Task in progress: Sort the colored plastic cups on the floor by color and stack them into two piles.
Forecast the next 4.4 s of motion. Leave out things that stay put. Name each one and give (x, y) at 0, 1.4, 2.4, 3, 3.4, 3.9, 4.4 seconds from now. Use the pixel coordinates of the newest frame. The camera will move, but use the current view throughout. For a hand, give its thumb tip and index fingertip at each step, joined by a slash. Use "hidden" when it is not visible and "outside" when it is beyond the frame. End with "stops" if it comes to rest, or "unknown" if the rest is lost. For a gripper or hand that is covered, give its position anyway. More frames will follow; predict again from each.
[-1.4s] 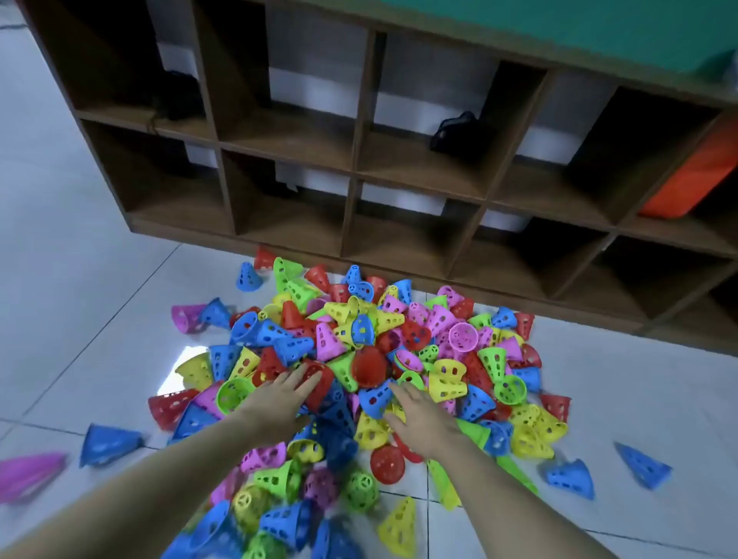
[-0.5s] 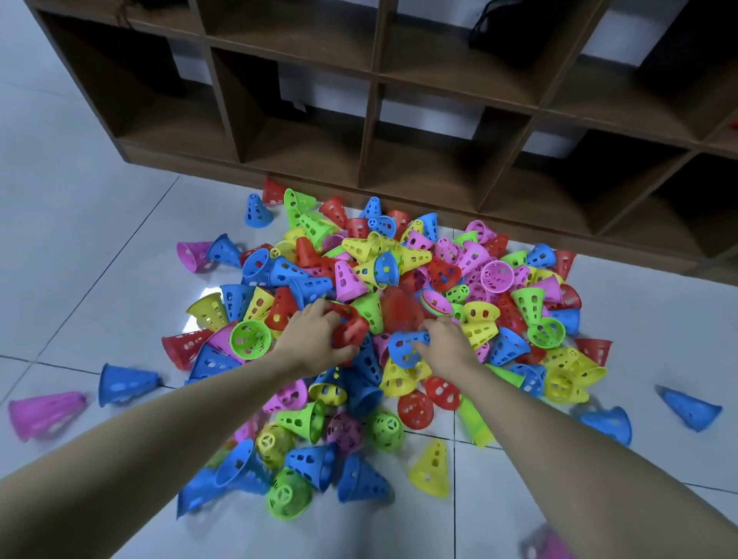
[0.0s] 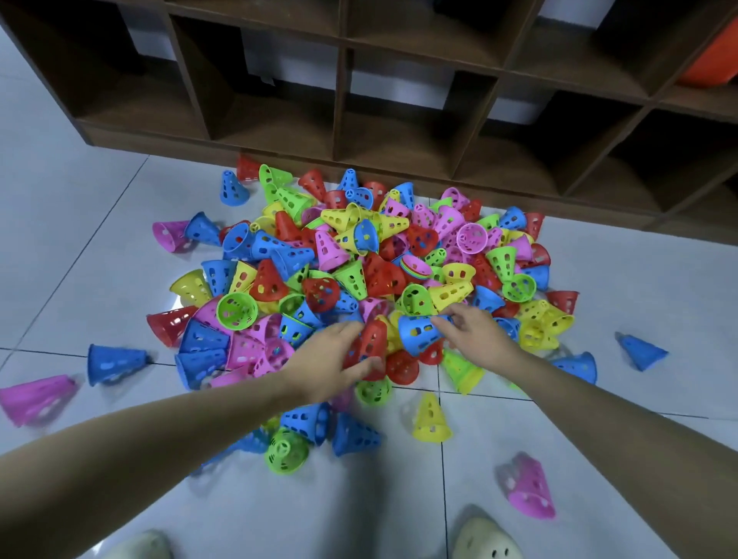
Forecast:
red perforated cup: (370, 348) (403, 433) (407, 442) hidden hidden hidden hidden
blue perforated cup: (419, 334) (467, 408) (474, 426) hidden hidden hidden hidden
green perforated cup: (374, 391) hidden (418, 409) (409, 432) stops
yellow perforated cup: (430, 420) (430, 420) (486, 399) (472, 421) stops
blue perforated cup: (354, 436) (354, 436) (354, 436) (358, 432) (361, 430) (352, 437) (395, 422)
pink perforated cup: (530, 490) (530, 490) (530, 490) (530, 490) (530, 490) (525, 478) (524, 414)
left hand: (382, 361)/(366, 337) (395, 422)/(396, 400) (405, 409)/(395, 389) (398, 434)/(405, 411) (369, 449)/(375, 414) (342, 448)/(350, 422) (400, 440)/(399, 406)
right hand: (431, 318)/(441, 328) (456, 405)/(464, 399) (481, 407)/(501, 392) (470, 434)/(480, 412) (505, 451)/(521, 426) (513, 462)/(532, 466) (526, 395)/(534, 389)

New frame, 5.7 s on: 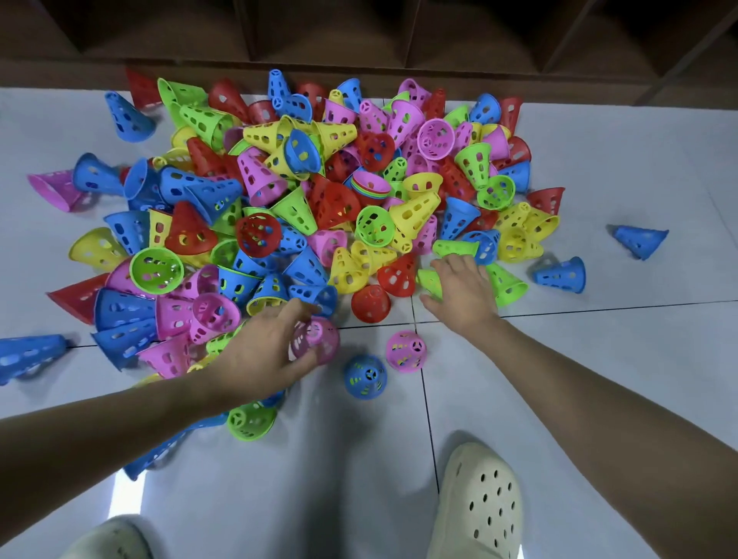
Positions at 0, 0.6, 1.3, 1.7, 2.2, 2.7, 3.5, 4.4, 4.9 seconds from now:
pink perforated cup: (315, 340) (368, 375) (367, 377) (367, 377) (367, 377) hidden hidden hidden hidden
green perforated cup: (430, 282) (445, 292) (413, 346) (406, 351) (406, 351) (406, 351) hidden hidden hidden
yellow perforated cup: (445, 312) (439, 322) (460, 336) (460, 336) (456, 337) (456, 328) (408, 349) stops
blue perforated cup: (315, 299) (315, 299) (310, 297) (305, 305) (337, 324) (363, 382) (343, 351) (343, 351) hidden
red perforated cup: (370, 303) (370, 303) (370, 303) (370, 303) (370, 303) (370, 303) (370, 303) (346, 291) (338, 349)
red perforated cup: (398, 275) (398, 275) (398, 275) (398, 275) (398, 275) (398, 275) (398, 275) (438, 276) (424, 306)
left hand: (319, 352)/(315, 317) (373, 386)/(371, 360) (301, 323)/(312, 279) (291, 320)/(310, 274) (349, 342)/(332, 304) (363, 400)/(375, 361) (362, 321)/(353, 301) (348, 278)/(341, 274) (337, 356)/(345, 330)
right hand: (421, 291)/(436, 268) (431, 306)/(450, 285) (404, 362)/(419, 329) (423, 341)/(434, 328) (448, 346)/(461, 329) (452, 324)/(466, 324) (404, 370)/(411, 338) (433, 293)/(448, 288) (420, 336)/(428, 305)

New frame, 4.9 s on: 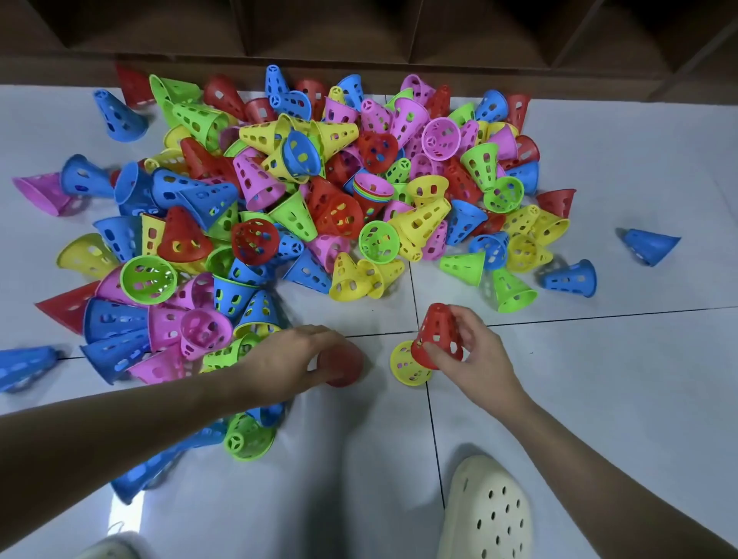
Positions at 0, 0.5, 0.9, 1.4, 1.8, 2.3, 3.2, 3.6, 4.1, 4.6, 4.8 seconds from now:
red perforated cup: (437, 337) (412, 359) (406, 357) (406, 357) (406, 357) (406, 357) hidden hidden hidden hidden hidden
yellow perforated cup: (348, 279) (348, 279) (348, 279) (353, 302) (335, 312) (322, 319) (337, 372) stops
yellow perforated cup: (420, 222) (420, 222) (420, 222) (412, 233) (425, 266) (419, 353) (409, 362) (409, 362) (409, 362) hidden hidden
yellow perforated cup: (379, 277) (379, 277) (379, 277) (379, 277) (379, 277) (379, 277) (379, 277) (388, 302) (425, 320) (421, 353) (412, 360)
blue perforated cup: (307, 272) (307, 272) (307, 272) (307, 272) (307, 272) (307, 272) (307, 272) (307, 272) (305, 293) (310, 291) (314, 293)
left hand: (340, 370)/(347, 341) (335, 298)/(341, 286) (358, 284)/(363, 259) (364, 306)/(357, 297) (347, 318)/(331, 290) (336, 322)/(317, 294) (333, 388)/(342, 357) (296, 311)/(322, 264) (298, 290)/(307, 278) (296, 308)/(306, 277) (323, 302)/(314, 278)
right hand: (426, 349)/(435, 317) (408, 381)/(415, 344) (432, 233)/(450, 218) (423, 224)/(434, 218) (435, 257)/(440, 251) (426, 349)/(427, 333) (401, 311)/(398, 270) (388, 324)/(394, 286) (415, 346)/(421, 309) (418, 367)/(421, 337) (406, 378)/(415, 349)

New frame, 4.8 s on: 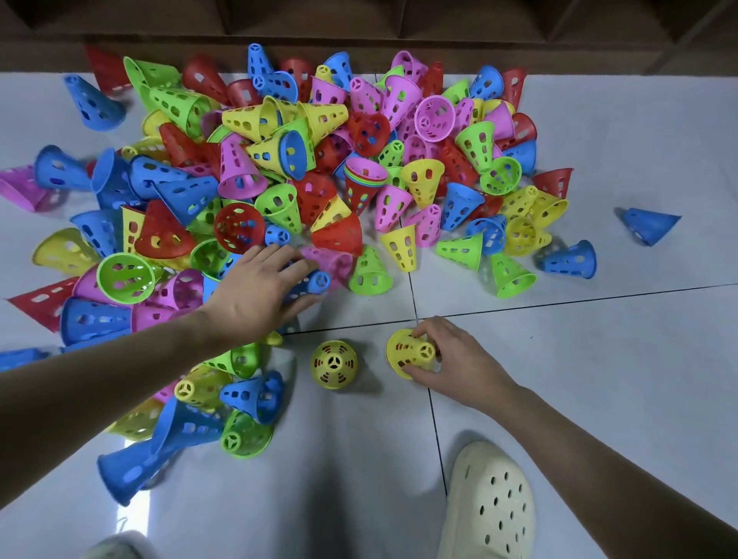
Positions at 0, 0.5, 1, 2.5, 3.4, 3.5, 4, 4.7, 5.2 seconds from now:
yellow perforated cup: (411, 352) (402, 341) (390, 337) (390, 337) hidden hidden hidden hidden hidden
blue perforated cup: (307, 285) (334, 369) (333, 366) (333, 366) hidden hidden hidden hidden hidden
green perforated cup: (369, 272) (369, 272) (369, 272) (401, 333) (388, 336) stops
pink perforated cup: (330, 262) (330, 262) (330, 262) (328, 306) (334, 367) stops
red perforated cup: (339, 236) (339, 236) (339, 236) (339, 236) (339, 236) (339, 236) (306, 300) (300, 320) (325, 304)
yellow perforated cup: (400, 247) (400, 247) (400, 247) (400, 247) (400, 247) (400, 247) (392, 248) (397, 272) (431, 287)
left hand: (317, 294)/(307, 269) (339, 373)/(334, 346) (320, 306)/(316, 286) (331, 310)/(319, 287) (343, 384)/(346, 352) (346, 380)/(345, 348) (322, 298)/(316, 286) (315, 351)/(307, 310) (330, 329)/(321, 277)
right hand: (405, 368)/(413, 338) (395, 355)/(400, 325) (401, 257)/(417, 248) (407, 351)/(414, 316) (405, 316)/(406, 308) (409, 299)/(413, 293) (390, 269)/(391, 224) (387, 290)/(396, 253) (420, 286)/(428, 245)

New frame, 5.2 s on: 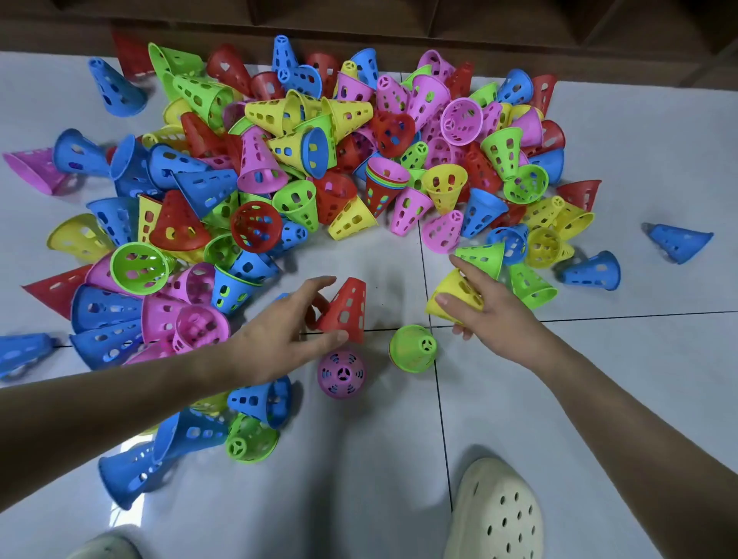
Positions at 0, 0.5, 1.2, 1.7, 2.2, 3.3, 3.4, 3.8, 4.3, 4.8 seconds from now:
red perforated cup: (344, 310) (349, 359) (340, 379) (340, 379) (340, 379) hidden hidden hidden hidden hidden
yellow perforated cup: (453, 297) (422, 348) (404, 345) (405, 346) (405, 346) hidden hidden hidden hidden hidden
blue perforated cup: (275, 311) (275, 311) (275, 311) (306, 311) (334, 289) (341, 381) (339, 380) (338, 380) (338, 380) hidden
green perforated cup: (530, 286) (530, 286) (530, 286) (520, 281) (507, 296) (409, 347) stops
yellow perforated cup: hidden hidden hidden hidden (318, 333) (318, 333) (318, 333) (310, 338) (326, 333) (340, 379)
left hand: (345, 335)/(337, 280) (348, 393)/(354, 325) (305, 378)/(336, 341) (310, 322)/(295, 302) (344, 306)/(338, 270) (341, 404)/(351, 365) (339, 402)/(349, 361) (309, 355)/(312, 318) (322, 329)/(313, 305) (343, 389)/(348, 359)
right hand: (439, 295)/(449, 252) (418, 363)/(418, 320) (401, 377)/(406, 332) (496, 281)/(520, 266) (496, 301)/(517, 299) (400, 361)/(415, 328) (399, 362)/(413, 331) (398, 363)/(407, 332) (389, 369)/(402, 314) (471, 276)/(488, 242)

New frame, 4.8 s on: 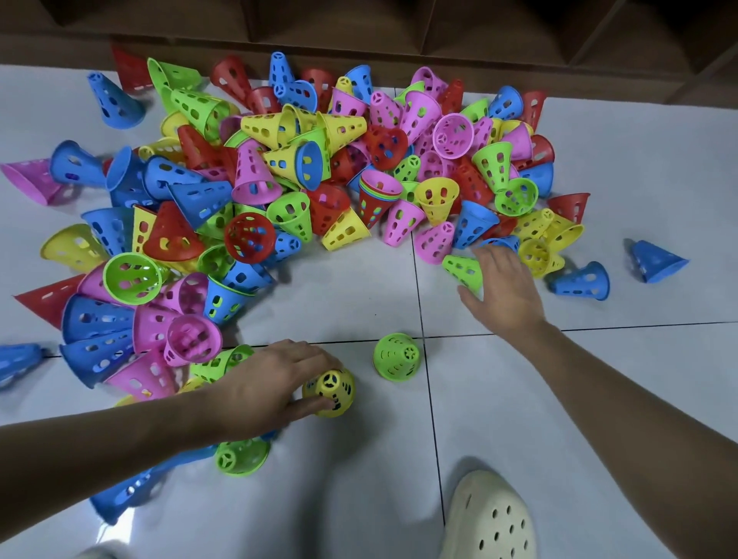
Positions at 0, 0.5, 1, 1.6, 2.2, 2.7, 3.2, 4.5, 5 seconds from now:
yellow perforated cup: (330, 391) (332, 366) (332, 347) (330, 346) (330, 346) (330, 346) (330, 346) hidden hidden
green perforated cup: (464, 272) (452, 289) (403, 353) (395, 350) stops
red perforated cup: (250, 237) (250, 237) (250, 237) (253, 246) (256, 254) (262, 275) (268, 256) (330, 346) (330, 346)
pink perforated cup: (435, 242) (435, 242) (435, 242) (435, 242) (435, 242) (435, 242) (435, 242) (429, 259) (428, 279)
blue perforated cup: (285, 247) (285, 247) (285, 247) (285, 247) (285, 247) (285, 247) (285, 247) (285, 247) (299, 269)
left hand: (333, 400)/(339, 370) (331, 376)/(339, 347) (323, 363)/(338, 319) (260, 268)/(255, 203) (258, 276)/(244, 236) (264, 295)/(278, 250) (286, 278)/(268, 243) (303, 286)/(306, 254) (302, 276)/(301, 238)
right hand: (462, 287)/(479, 253) (438, 298)/(452, 300) (395, 370)/(402, 334) (391, 370)/(393, 331) (389, 351)/(395, 318) (384, 344)/(390, 315) (389, 345)/(392, 323) (433, 262)/(438, 240) (434, 289)/(443, 270)

